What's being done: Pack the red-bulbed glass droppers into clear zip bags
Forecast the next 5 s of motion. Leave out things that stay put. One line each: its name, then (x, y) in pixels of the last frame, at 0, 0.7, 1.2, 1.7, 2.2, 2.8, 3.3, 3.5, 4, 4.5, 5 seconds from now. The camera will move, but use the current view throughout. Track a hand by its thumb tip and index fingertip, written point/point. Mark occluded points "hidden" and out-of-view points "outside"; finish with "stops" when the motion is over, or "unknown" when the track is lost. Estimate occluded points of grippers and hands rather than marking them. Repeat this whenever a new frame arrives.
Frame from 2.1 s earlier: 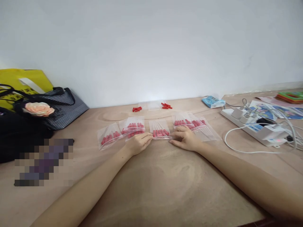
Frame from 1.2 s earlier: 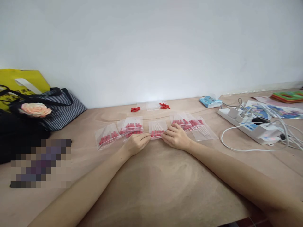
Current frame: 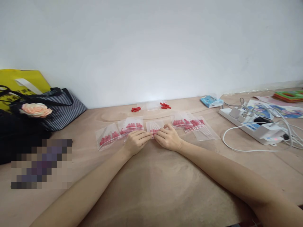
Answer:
clear zip bag of red droppers: (155, 130) (154, 130) (154, 129) (155, 129) (161, 123) stops
clear zip bag of red droppers: (133, 125) (133, 125) (133, 125) (133, 125) (135, 130) (152, 141) (155, 140) (156, 140) (154, 140) stops
left hand: (150, 137)/(153, 137) (151, 138)/(153, 139) (148, 136)/(150, 137) (149, 136)/(151, 136) (131, 131)/(133, 128) (148, 150)/(150, 152) (145, 149)/(148, 150) stops
right hand: (156, 136)/(157, 138) (160, 136)/(161, 137) (175, 133)/(174, 134) (160, 133)/(163, 136) (168, 131)/(167, 132) (165, 157)/(166, 147) (167, 145)/(170, 148) (168, 145)/(171, 148) (151, 147)/(154, 149) (150, 147)/(155, 150) (166, 141)/(167, 143)

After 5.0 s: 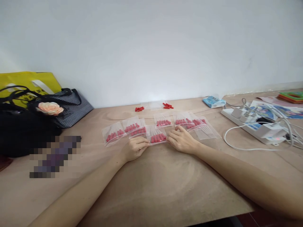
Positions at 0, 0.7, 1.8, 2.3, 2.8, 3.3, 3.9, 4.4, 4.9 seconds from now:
clear zip bag of red droppers: (157, 135) (163, 132) (155, 121) stops
clear zip bag of red droppers: (131, 125) (131, 125) (129, 127) (150, 140) (159, 148) (158, 143) (160, 141) stops
left hand: (148, 145)/(150, 148) (139, 134)/(138, 131) (130, 130)/(131, 132) (152, 147)/(154, 148) (153, 160)/(152, 162) (153, 156)/(153, 149) (153, 156)/(160, 148) (154, 150)/(156, 151) (155, 147)/(157, 146)
right hand: (168, 139)/(169, 141) (173, 132)/(175, 134) (163, 127)/(160, 125) (166, 150)/(162, 145) (170, 156)/(168, 144) (171, 150)/(165, 142) (171, 155)/(167, 147) (168, 153)/(167, 147) (170, 145)/(168, 148)

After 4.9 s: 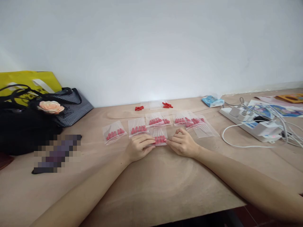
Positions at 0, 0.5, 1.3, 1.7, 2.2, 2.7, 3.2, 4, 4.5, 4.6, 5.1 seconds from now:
clear zip bag of red droppers: (160, 137) (159, 137) (160, 135) (160, 135) (160, 135) (162, 134) (163, 137) (162, 137) (181, 122) (179, 117) (141, 122)
clear zip bag of red droppers: (138, 127) (138, 127) (138, 127) (138, 127) (138, 127) (138, 127) (138, 127) (138, 127) (138, 127) (138, 127) (142, 140)
left hand: (155, 145)/(156, 144) (160, 144)/(162, 144) (157, 142)/(159, 143) (159, 143)/(161, 143) (157, 142)/(159, 143) (151, 139)/(153, 139) (154, 145)/(156, 146) (156, 145)/(157, 147) (145, 138)/(145, 128) (145, 139)/(144, 129) (145, 154)/(149, 143)
right hand: (170, 143)/(167, 146) (165, 143)/(165, 145) (166, 140)/(165, 141) (164, 141)/(162, 142) (166, 141)/(165, 142) (169, 141)/(168, 143) (167, 144)/(166, 144) (169, 143)/(171, 145) (187, 122)/(188, 124) (184, 118)/(185, 120) (144, 124)/(145, 126)

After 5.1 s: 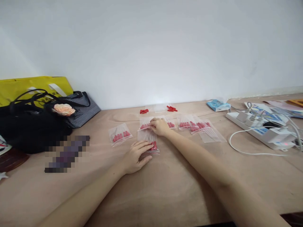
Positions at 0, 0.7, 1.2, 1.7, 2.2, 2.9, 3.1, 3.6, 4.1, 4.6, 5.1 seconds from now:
clear zip bag of red droppers: (149, 143) (164, 143) (163, 143) (163, 141) (162, 141) (162, 140) (162, 139) (162, 140) (165, 140) (170, 139) (156, 145)
left hand: (150, 156)/(155, 146) (163, 159)/(169, 146) (157, 153)/(159, 154) (155, 150)/(158, 152) (164, 150)/(167, 150) (165, 148)/(167, 149) (162, 147)/(165, 148) (165, 149)/(167, 149) (162, 148)/(164, 149) (151, 143)/(151, 144) (156, 144)/(153, 138)
right hand: (149, 127)/(150, 128) (174, 157)/(171, 147) (172, 154)/(172, 151) (174, 148)/(175, 151) (170, 148)/(173, 150) (169, 147)/(169, 149) (170, 145)/(170, 146) (169, 146)/(171, 149) (171, 146)/(171, 148) (182, 142)/(182, 145) (172, 155)/(171, 157)

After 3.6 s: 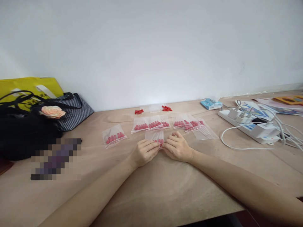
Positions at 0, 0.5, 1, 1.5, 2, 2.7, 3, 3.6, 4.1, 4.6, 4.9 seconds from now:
clear zip bag of red droppers: (156, 140) (158, 140) (164, 139) (150, 146) (133, 124) (131, 127) stops
clear zip bag of red droppers: (114, 136) (114, 136) (114, 136) (114, 136) (114, 136) (118, 150) (153, 147) (157, 142) (157, 141) stops
left hand: (159, 149)/(161, 149) (156, 148)/(158, 150) (145, 144)/(146, 145) (150, 144)/(147, 139) (131, 119)/(129, 118) (119, 162)/(124, 149) (153, 157)/(159, 147) (150, 158)/(154, 154) (150, 153)/(153, 152) (152, 149)/(152, 151) (153, 149)/(152, 151)
right hand: (163, 146)/(165, 149) (165, 146)/(165, 148) (176, 142)/(176, 144) (167, 155)/(165, 157) (169, 153)/(168, 154) (169, 152)/(168, 153) (172, 149)/(169, 150) (168, 155)/(167, 153) (170, 147)/(171, 149) (169, 147)/(173, 150) (168, 145)/(171, 147)

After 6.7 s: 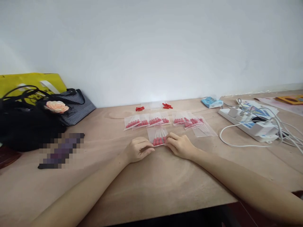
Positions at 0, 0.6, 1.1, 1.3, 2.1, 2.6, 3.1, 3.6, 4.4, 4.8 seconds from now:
clear zip bag of red droppers: (158, 137) (184, 111) (170, 116) stops
clear zip bag of red droppers: (180, 119) (180, 119) (180, 119) (179, 121) (168, 141) (162, 141) (162, 142) (162, 139) stops
left hand: (153, 147)/(153, 146) (154, 127)/(154, 121) (154, 127)/(153, 121) (152, 126)/(152, 121) (152, 138)/(155, 135) (154, 159)/(160, 151) (155, 158)/(158, 154) (155, 149)/(157, 150) (156, 147)/(155, 149) (154, 147)/(155, 150)
right hand: (166, 144)/(167, 145) (188, 112)/(189, 115) (179, 121)/(179, 118) (184, 124)/(183, 122) (171, 145)/(172, 147) (167, 146)/(170, 140) (175, 160)/(173, 151) (174, 149)/(173, 151) (157, 146)/(160, 150) (168, 143)/(169, 147)

